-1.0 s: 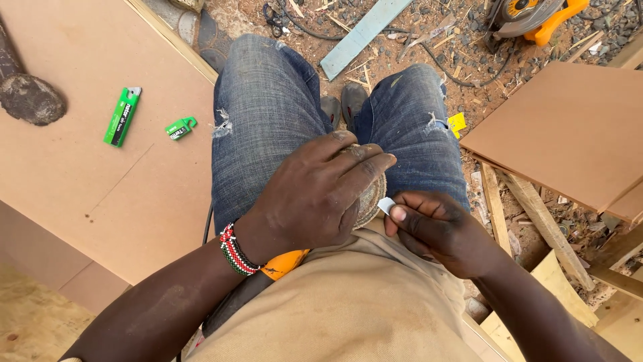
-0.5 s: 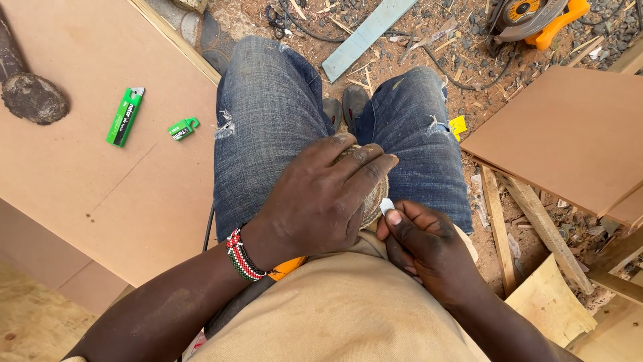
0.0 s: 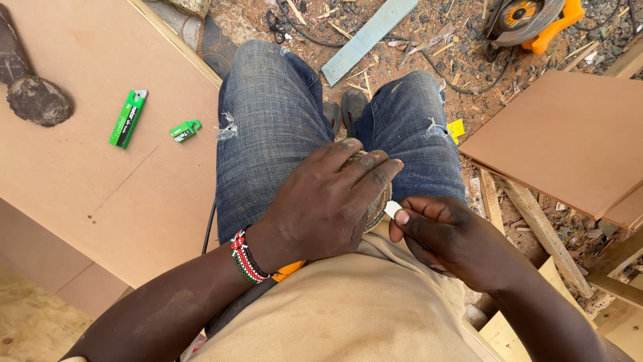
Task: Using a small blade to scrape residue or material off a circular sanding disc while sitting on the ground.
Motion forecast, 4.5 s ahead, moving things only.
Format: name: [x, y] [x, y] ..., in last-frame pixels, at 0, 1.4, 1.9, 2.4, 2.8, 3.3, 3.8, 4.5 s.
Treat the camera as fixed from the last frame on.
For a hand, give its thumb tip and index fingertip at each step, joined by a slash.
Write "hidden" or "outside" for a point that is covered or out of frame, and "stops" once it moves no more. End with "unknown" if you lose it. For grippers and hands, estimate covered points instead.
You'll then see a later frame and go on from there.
small silver utility blade: [393, 209] [389, 211] [384, 212] [382, 210] [379, 207] [382, 206] [387, 203] [382, 207]
orange angle grinder with round sanding disc: [375, 204] [363, 201] [361, 202] [365, 201] [363, 198] [367, 196] [370, 201] [360, 199]
left hand: [376, 199]/[395, 158] [347, 187]/[386, 164] [348, 188]/[385, 162] [348, 188]/[383, 157] [352, 189]/[381, 153] [362, 191]/[382, 150] [364, 199]/[385, 155] [341, 190]/[374, 156]
right hand: [402, 210]/[397, 243] [403, 215]/[394, 242] [396, 215]/[389, 242] [391, 215]/[385, 245] [386, 213]/[378, 241] [387, 210]/[379, 237] [391, 203]/[399, 233] [393, 209]/[386, 240]

